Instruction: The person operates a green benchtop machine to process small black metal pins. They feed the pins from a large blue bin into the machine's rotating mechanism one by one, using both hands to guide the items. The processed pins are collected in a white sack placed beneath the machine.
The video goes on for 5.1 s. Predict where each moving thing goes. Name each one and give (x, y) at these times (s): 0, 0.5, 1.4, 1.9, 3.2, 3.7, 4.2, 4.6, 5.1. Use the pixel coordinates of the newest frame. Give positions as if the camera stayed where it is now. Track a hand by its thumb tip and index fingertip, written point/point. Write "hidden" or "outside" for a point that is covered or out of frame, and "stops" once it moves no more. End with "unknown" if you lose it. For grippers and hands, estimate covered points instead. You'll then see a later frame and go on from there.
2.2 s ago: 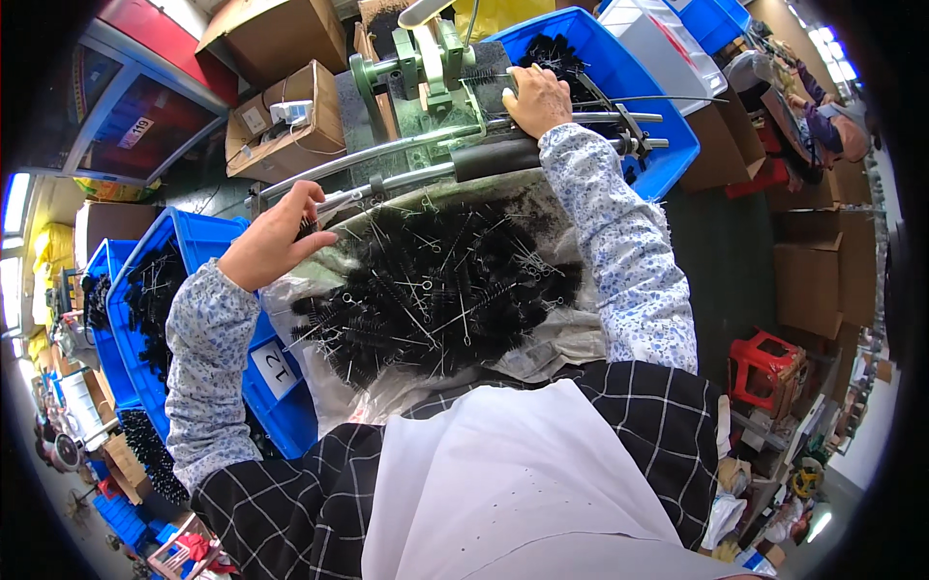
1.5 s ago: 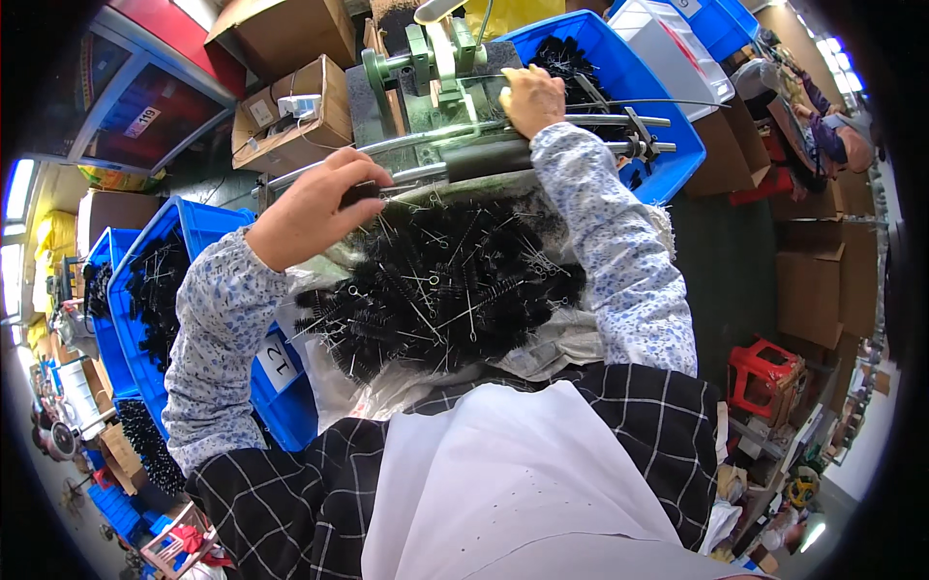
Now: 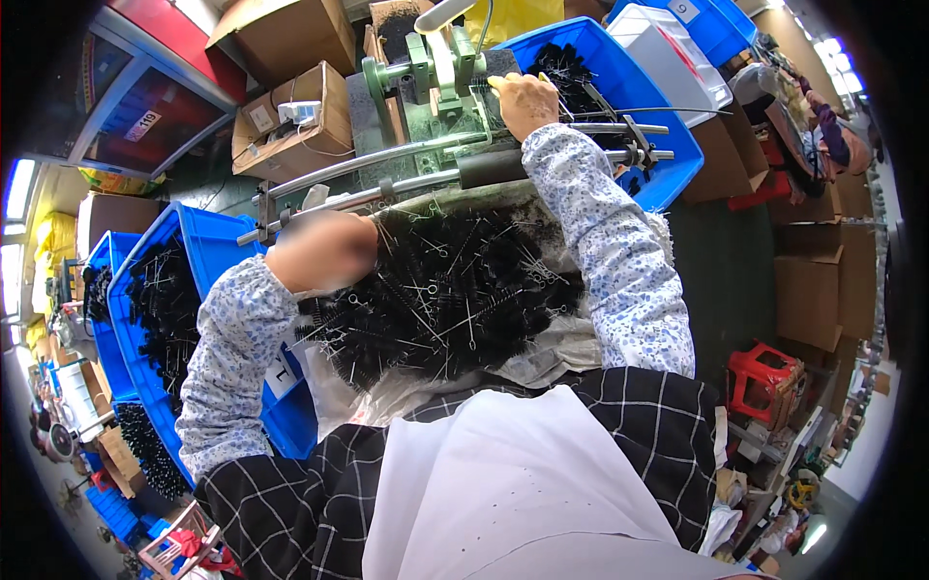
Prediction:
sliding machine carriage with black grip: (498, 167) (498, 167) (458, 174) (498, 166) (498, 166) (498, 166) (478, 166) (462, 171) (511, 166)
black wire-stem brush: (480, 83) (475, 82) (457, 92) (518, 75) hidden hidden hidden hidden hidden
black wire-stem brush: hidden (351, 226) (375, 199) (414, 190) (481, 84) (479, 86) (478, 88) (461, 90) (546, 69)
black wire-stem brush: hidden hidden hidden hidden (388, 266) (396, 258) (388, 233) (392, 226) (416, 194)
left hand: (360, 262)/(370, 244) (352, 241)/(361, 221) (374, 211)/(385, 189) (410, 202)/(416, 180) (379, 279)/(397, 261) (393, 279)/(405, 251) (383, 252)/(396, 221) (378, 231)/(390, 209) (410, 209)/(420, 183)
right hand: (498, 88)/(493, 85) (494, 88)/(485, 82) (484, 101)/(487, 89) (557, 72)/(551, 65) (497, 90)/(489, 82) (494, 91)/(484, 82) (497, 102)/(501, 92) (486, 101)/(489, 95) (560, 67)/(559, 62)

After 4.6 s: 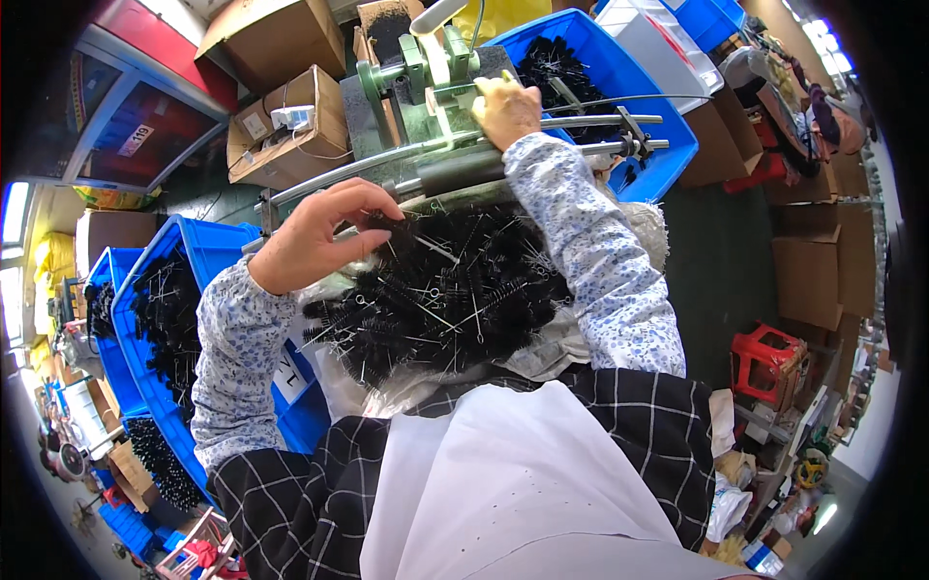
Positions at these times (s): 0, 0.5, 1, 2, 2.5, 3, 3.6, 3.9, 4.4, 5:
sliding machine carriage with black grip: (463, 171) (511, 164) (511, 164) (500, 163) (446, 176) (514, 161) (504, 164) (504, 164) (504, 164) (442, 178)
black wire-stem brush: (456, 88) (539, 64) hidden hidden hidden hidden hidden hidden hidden hidden
black wire-stem brush: (398, 229) (419, 195) (486, 97) (494, 82) (443, 93) (500, 81) hidden hidden hidden hidden
black wire-stem brush: hidden hidden hidden (378, 288) (380, 249) (406, 217) (485, 87) (479, 85) (486, 79) (439, 92)
black wire-stem brush: hidden hidden hidden hidden hidden hidden hidden (367, 286) (374, 237) (382, 221)
left hand: (384, 235)/(395, 212) (414, 210)/(423, 184) (407, 243)/(417, 184) (390, 308)/(402, 282) (373, 264)/(383, 236) (394, 230)/(405, 207) (379, 254)/(379, 215) (369, 301)/(373, 274) (377, 252)/(386, 228) (373, 236)/(383, 209)
right hand: (481, 99)/(484, 92) (553, 62)/(551, 57) (493, 109)/(486, 99) (509, 95)/(517, 74) (465, 102)/(470, 96) (540, 71)/(533, 68) (501, 100)/(493, 90) (503, 90)/(491, 80) (504, 91)/(508, 75) (463, 100)/(467, 93)

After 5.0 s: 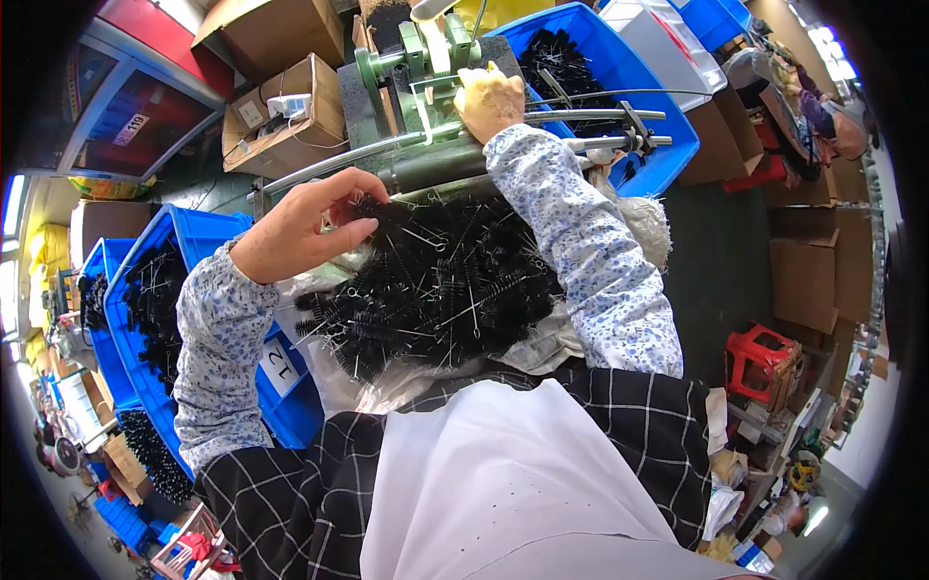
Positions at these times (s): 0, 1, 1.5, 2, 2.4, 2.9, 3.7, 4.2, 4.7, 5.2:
sliding machine carriage with black grip: (440, 168) (507, 153) (507, 153) (501, 154) (431, 169) (510, 154) (501, 154) (501, 154) (501, 154) (460, 163)
black wire-stem brush: (377, 212) (437, 142) (478, 77) (492, 75) (435, 79) (497, 72) hidden hidden hidden hidden
black wire-stem brush: hidden hidden hidden (372, 298) (387, 245) (391, 204) (405, 154) (476, 72) (473, 71) (457, 76)
black wire-stem brush: hidden hidden hidden hidden hidden hidden hidden hidden (412, 234) (398, 213)
left hand: (367, 227)/(379, 200) (414, 203)/(413, 169) (386, 340)/(400, 299) (385, 312)/(381, 282) (389, 264)/(387, 231) (377, 224)/(386, 193) (400, 196)/(397, 161) (392, 284)/(413, 265) (403, 251)/(420, 227) (390, 232)/(407, 203)
right hand: (463, 90)/(466, 83) (459, 133)/(452, 123) (500, 80)/(490, 72) (510, 86)/(516, 68) (459, 90)/(464, 85) (529, 64)/(521, 57) (437, 155)/(421, 137) (499, 80)/(489, 70) (493, 76)/(482, 67) (477, 90)/(479, 76)

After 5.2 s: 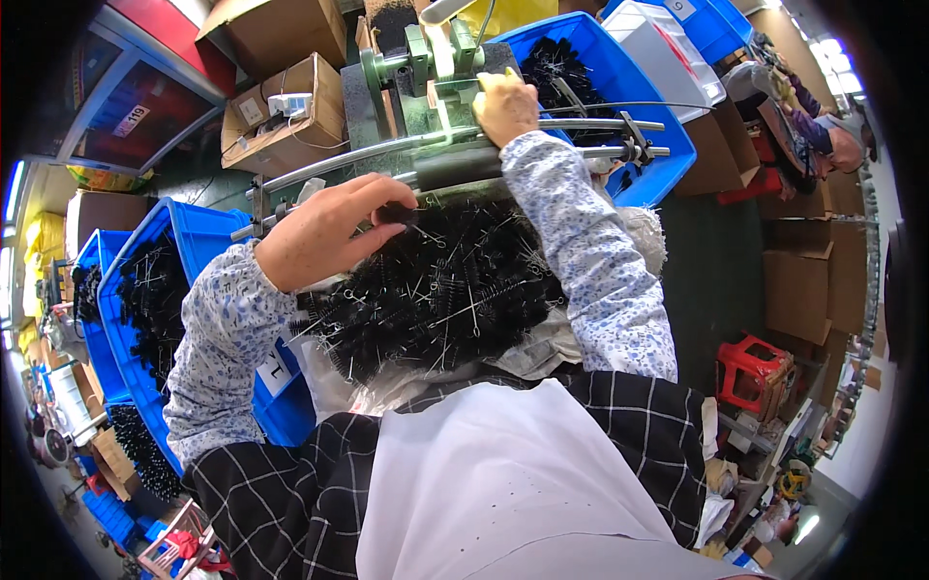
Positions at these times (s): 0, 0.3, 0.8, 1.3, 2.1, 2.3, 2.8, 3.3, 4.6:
sliding machine carriage with black grip: (460, 168) (466, 168) (496, 162) (496, 162) (496, 162) (492, 162) (449, 167) (510, 160) (499, 162)
black wire-stem brush: (457, 81) (462, 82) (554, 57) hidden hidden hidden hidden hidden hidden
black wire-stem brush: (398, 216) (383, 200) (408, 185) (479, 86) (473, 80) (486, 80) (451, 85) (501, 75) hidden
black wire-stem brush: hidden hidden hidden hidden (411, 239) (389, 219) (394, 198) (413, 182) (482, 79)
left hand: (389, 234)/(407, 206) (373, 216)/(389, 187) (406, 198)/(416, 172) (406, 236)/(406, 210) (398, 251)/(413, 230) (386, 234)/(402, 211) (385, 215)/(403, 190) (399, 195)/(412, 173) (388, 276)/(395, 249)
right hand: (477, 96)/(480, 82) (483, 94)/(486, 82) (564, 57)/(562, 49) (501, 89)/(495, 83) (488, 84)/(486, 69) (506, 93)/(512, 72) (473, 95)/(477, 87) (544, 72)/(536, 67) (501, 88)/(494, 77)

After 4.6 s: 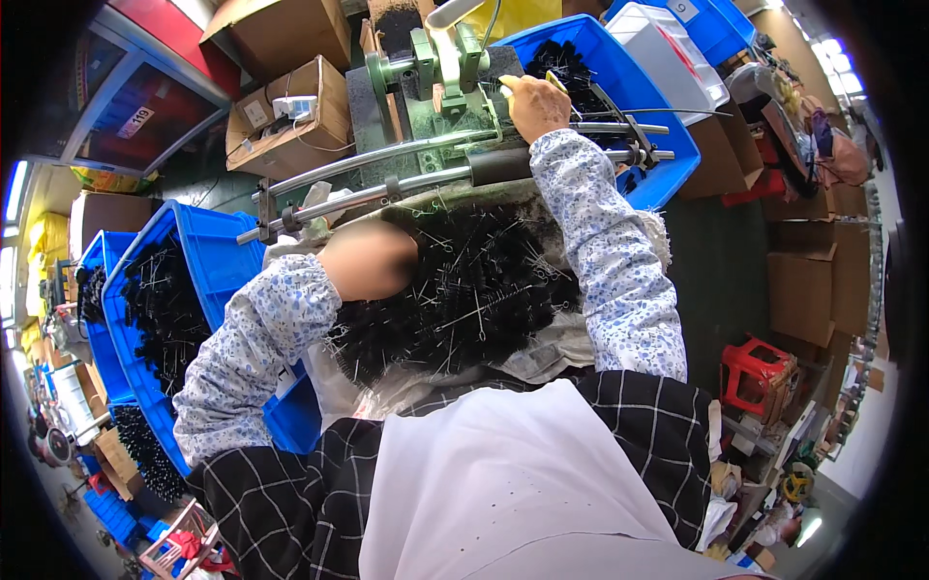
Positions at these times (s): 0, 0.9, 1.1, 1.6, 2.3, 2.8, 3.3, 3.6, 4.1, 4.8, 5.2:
sliding machine carriage with black grip: (507, 165) (479, 170) (437, 177) (519, 163) (507, 165) (507, 165) (507, 165) (463, 173) (505, 164) (513, 165) (513, 165)
black wire-stem brush: (489, 83) (473, 84) (442, 89) (507, 79) hidden hidden hidden hidden hidden hidden hidden
black wire-stem brush: hidden (396, 231) (405, 225) (410, 185) (495, 85) (485, 85) (499, 80) (461, 86) (496, 83) hidden hidden
black wire-stem brush: hidden hidden hidden hidden hidden hidden (383, 231) (387, 232) (381, 247) (443, 146) (491, 84)
left hand: (396, 280)/(403, 253) (387, 236)/(391, 224) (397, 235)/(403, 223) (393, 188)/(403, 168) (401, 222)/(411, 198) (380, 243)/(385, 218) (384, 243)/(379, 229) (385, 244)/(383, 233) (366, 254)/(376, 240) (437, 167)/(428, 136) (432, 236)/(441, 210)
right hand: (508, 91)/(501, 81) (494, 97)/(497, 83) (468, 97)/(470, 94) (533, 77)/(531, 71) (510, 95)/(510, 87) (505, 88)/(497, 80) (517, 98)/(526, 79) (481, 98)/(485, 90) (520, 88)/(521, 81) (470, 142)/(470, 129) (511, 90)/(507, 81)

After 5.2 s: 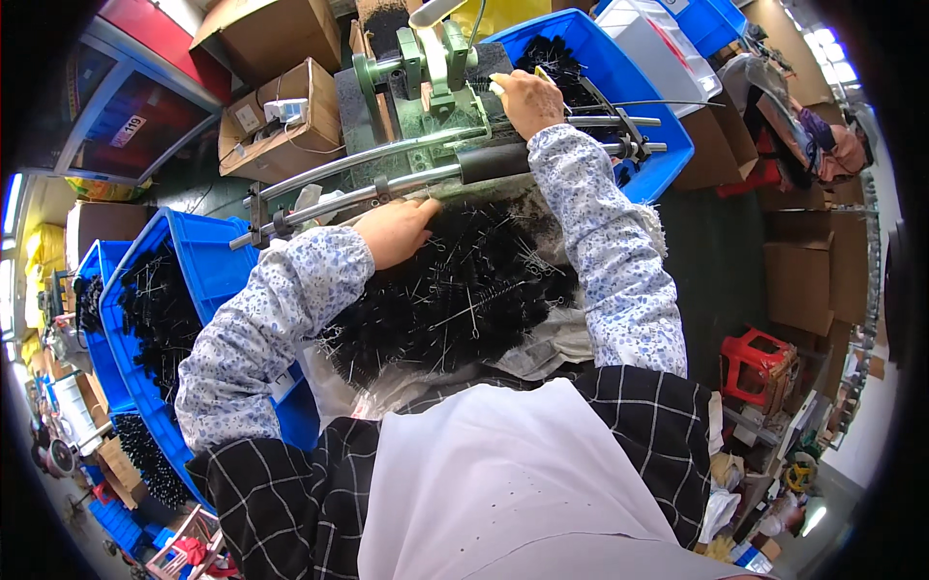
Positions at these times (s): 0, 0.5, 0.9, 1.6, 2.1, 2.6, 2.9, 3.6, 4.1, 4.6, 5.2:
sliding machine carriage with black grip: (499, 161) (499, 161) (489, 164) (506, 159) (501, 161) (501, 161) (501, 161) (431, 175) (510, 159) stops
black wire-stem brush: hidden (439, 206) (388, 175) (376, 164) (433, 137) (477, 82) (471, 79) (430, 88) (496, 77) hidden hidden
black wire-stem brush: hidden hidden hidden hidden hidden hidden (397, 237) (375, 188) (380, 165) (434, 136) (479, 79)
left hand: (424, 235)/(432, 209) (431, 212)/(434, 195) (393, 194)/(395, 162) (380, 182)/(387, 155) (436, 153)/(437, 125) (395, 252)/(400, 222) (397, 249)/(397, 227) (386, 206)/(378, 174) (385, 181)/(385, 157) (436, 151)/(433, 127) (392, 246)/(403, 211)
right hand: (501, 87)/(496, 78) (496, 83)/(485, 74) (497, 92)/(502, 74) (521, 78)/(517, 71) (462, 144)/(452, 129) (496, 88)/(491, 79) (490, 85)/(484, 75) (453, 98)/(459, 88) (526, 74)/(518, 70) (462, 143)/(458, 125) (495, 87)/(492, 79)

